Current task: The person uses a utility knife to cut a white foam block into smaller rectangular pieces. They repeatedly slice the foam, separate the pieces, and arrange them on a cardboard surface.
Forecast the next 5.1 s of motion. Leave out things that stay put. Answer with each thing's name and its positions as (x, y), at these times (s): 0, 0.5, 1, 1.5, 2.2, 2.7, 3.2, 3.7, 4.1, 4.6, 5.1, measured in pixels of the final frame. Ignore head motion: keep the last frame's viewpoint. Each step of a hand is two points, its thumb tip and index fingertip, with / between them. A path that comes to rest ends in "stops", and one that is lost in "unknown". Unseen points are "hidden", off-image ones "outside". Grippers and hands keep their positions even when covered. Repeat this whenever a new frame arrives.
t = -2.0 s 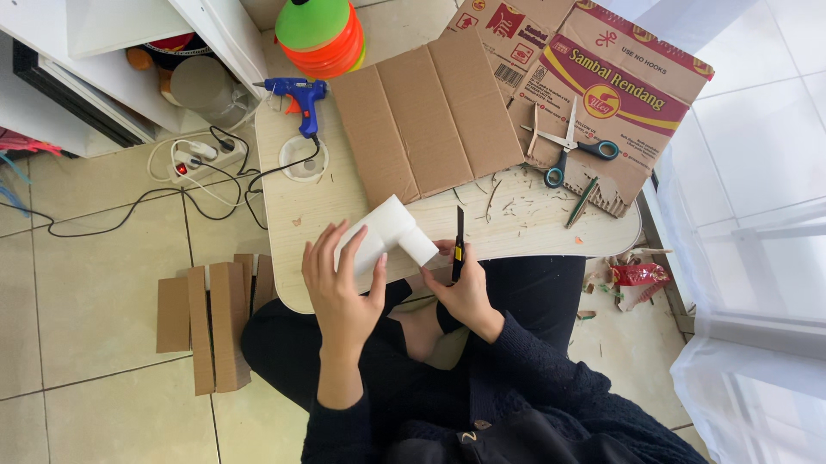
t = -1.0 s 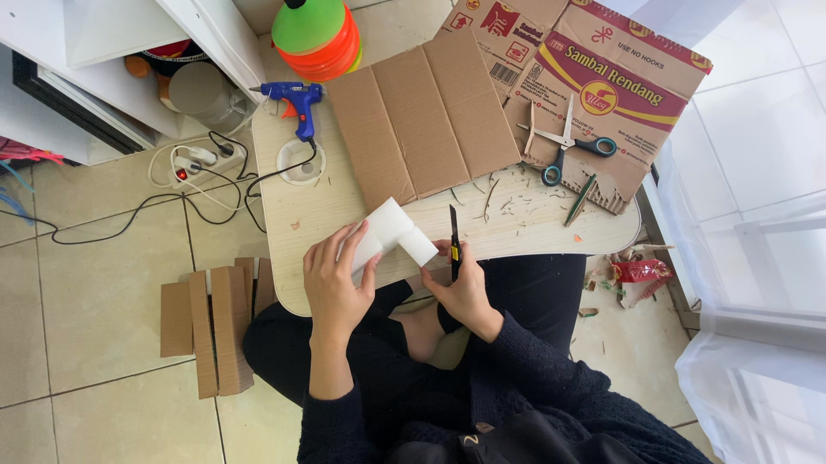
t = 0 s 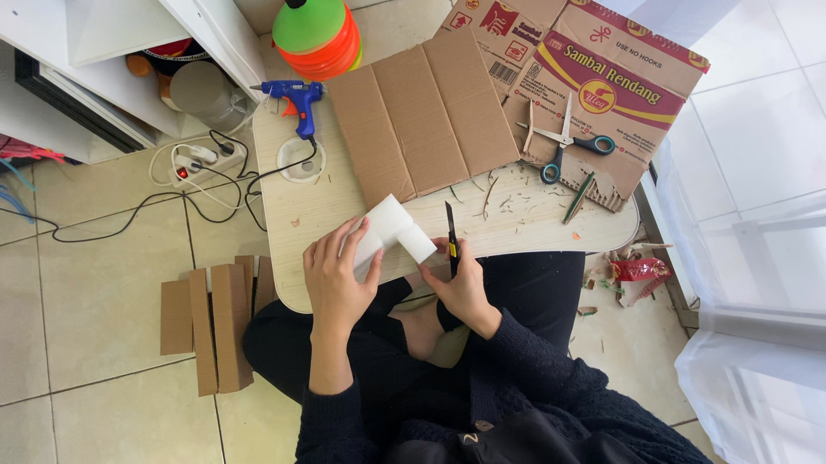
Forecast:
black and yellow utility knife: (453, 244) (453, 243) (503, 216) (522, 97) (417, 252) (419, 258) (419, 258) (418, 256) (421, 259) (417, 253) (424, 262)
small white foam piece: (417, 244) (417, 242) (459, 210) (481, 99) stops
left hand: (381, 250)/(369, 223) (377, 251)/(388, 229) stops
right hand: (417, 265)/(447, 260) (417, 264)/(448, 260) (457, 236)/(484, 229) (486, 125)/(517, 112) (426, 270)/(426, 270) (425, 275)/(425, 273) (426, 277)/(430, 276) (429, 280)/(433, 278) (430, 281)/(436, 281) (423, 274)/(432, 277) (430, 283)/(436, 286)

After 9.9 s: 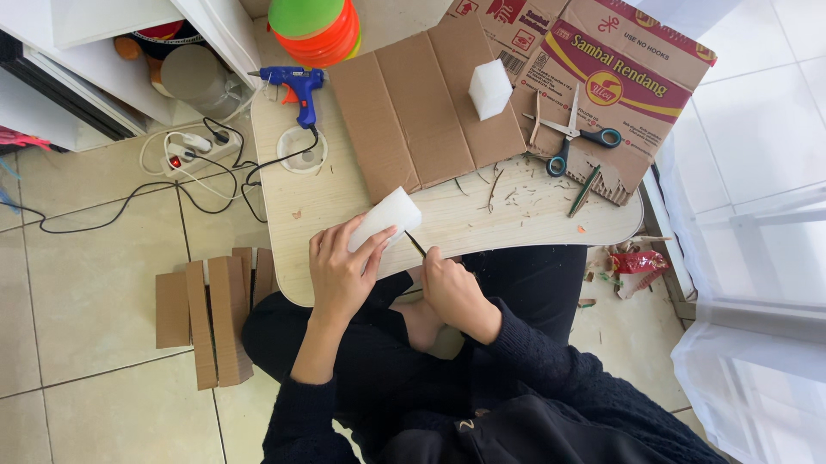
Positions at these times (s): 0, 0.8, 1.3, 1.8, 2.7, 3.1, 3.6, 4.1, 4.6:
black and yellow utility knife: (421, 250) (426, 257) (421, 252) (428, 260) (423, 256) (426, 259) (434, 271) (459, 288) (455, 180)
large white foam block: (383, 223) (384, 225) (384, 223) (384, 223) (386, 224) (385, 225) (385, 226) (379, 227) (348, 255)
left hand: (384, 242)/(393, 231) (384, 242)/(395, 230) (383, 243)/(393, 231) (382, 243)/(393, 231) (385, 244)/(396, 233) (385, 245)/(395, 233) (385, 245)/(396, 232) (381, 244)/(392, 231) (348, 255)/(350, 237)
right hand: (425, 269)/(435, 274) (431, 276)/(439, 278) (424, 272)/(434, 272) (433, 279)/(440, 281) (429, 275)/(437, 276) (432, 277)/(439, 281) (440, 289)/(447, 291) (476, 310)/(481, 317) (425, 211)/(445, 211)

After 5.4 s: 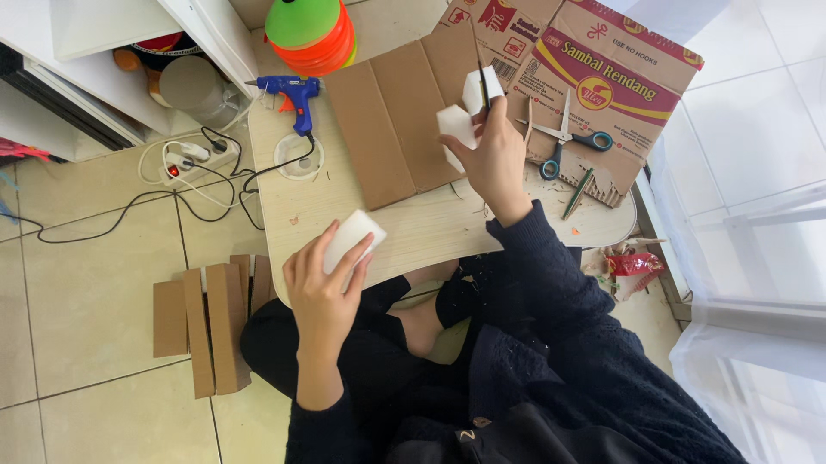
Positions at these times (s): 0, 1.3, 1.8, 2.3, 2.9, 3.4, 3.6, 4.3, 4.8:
black and yellow utility knife: (485, 93) (465, 202) (430, 253) stops
large white foam block: (351, 246) (382, 234) stops
rectangular white foam piece: (456, 134) (438, 129) stops
left hand: (367, 255)/(371, 238) (391, 252)/(362, 215) (397, 242)/(391, 225) stops
right hand: (440, 136)/(480, 120) (465, 219)/(463, 226) (438, 270)/(439, 273) (435, 272)/(440, 271) (434, 269)/(442, 272) (440, 275)/(449, 284) (434, 271)/(443, 277) stops

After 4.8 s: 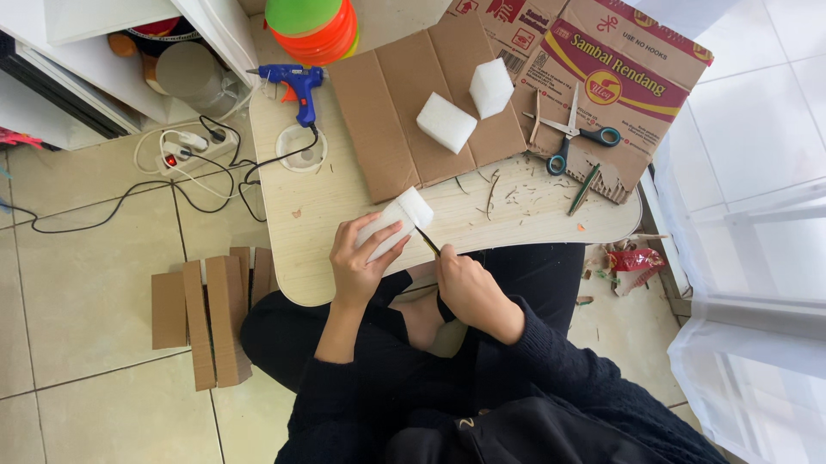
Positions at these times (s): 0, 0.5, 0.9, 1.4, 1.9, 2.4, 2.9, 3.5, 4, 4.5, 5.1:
black and yellow utility knife: (435, 249) (440, 258) (439, 256) (433, 249) (438, 258) (432, 251) (434, 254) (432, 251) (430, 250) (449, 271) (487, 184)
large white foam block: (390, 228) (393, 227) (393, 224) (394, 225) (391, 227) (389, 226) (389, 225) (390, 226) (389, 224) (389, 223) (360, 240)
left hand: (403, 235)/(398, 225) (405, 236)/(400, 225) (405, 238)/(400, 225) (404, 236)/(400, 226) (403, 237)/(399, 225) (403, 237)/(397, 226) (403, 237)/(397, 225) (403, 238)/(398, 227) (402, 237)/(397, 225) (401, 234)/(397, 222) (379, 243)/(345, 218)
right hand: (441, 267)/(450, 272) (445, 275)/(452, 280) (442, 274)/(451, 278) (439, 267)/(446, 272) (443, 276)/(451, 281) (437, 266)/(446, 272) (440, 272)/(448, 275) (438, 269)/(446, 273) (435, 267)/(444, 272) (457, 290)/(465, 294) (466, 222)/(482, 215)

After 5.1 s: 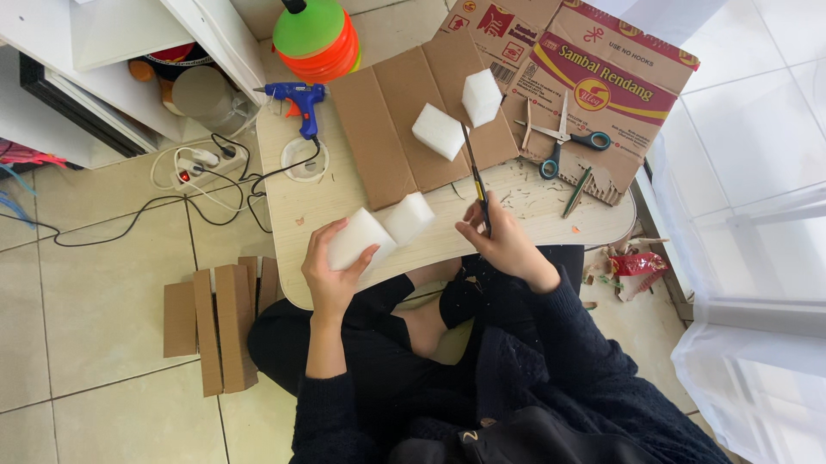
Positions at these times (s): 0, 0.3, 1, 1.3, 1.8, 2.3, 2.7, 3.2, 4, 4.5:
black and yellow utility knife: (480, 189) (434, 182) (488, 125) (470, 82) (565, 93) (558, 122) (550, 135) (542, 114) (536, 113) (508, 159)
large white foam block: (359, 244) (358, 242) (363, 251) (379, 244) (386, 235) stops
thin white foam piece: (409, 218) (402, 216) (430, 171) (444, 108) (389, 121) (389, 121) (388, 120) stops
left hand: (377, 246)/(344, 223) (375, 246)/(341, 222) (382, 257)/(359, 238) (403, 251)/(377, 229) (399, 250)/(384, 217) (362, 168)/(370, 151) (371, 141)/(376, 139) (346, 137)/(344, 138) (358, 128)/(362, 127) (383, 259)/(360, 223)
right hand: (461, 226)/(476, 219) (397, 236)/(427, 213) (436, 162)/(472, 150) (423, 119)/(463, 98) (524, 134)/(544, 126) (516, 157)/(538, 157) (513, 167)/(534, 165) (508, 147)/(527, 146) (501, 147)/(520, 145) (500, 184)/(493, 190)

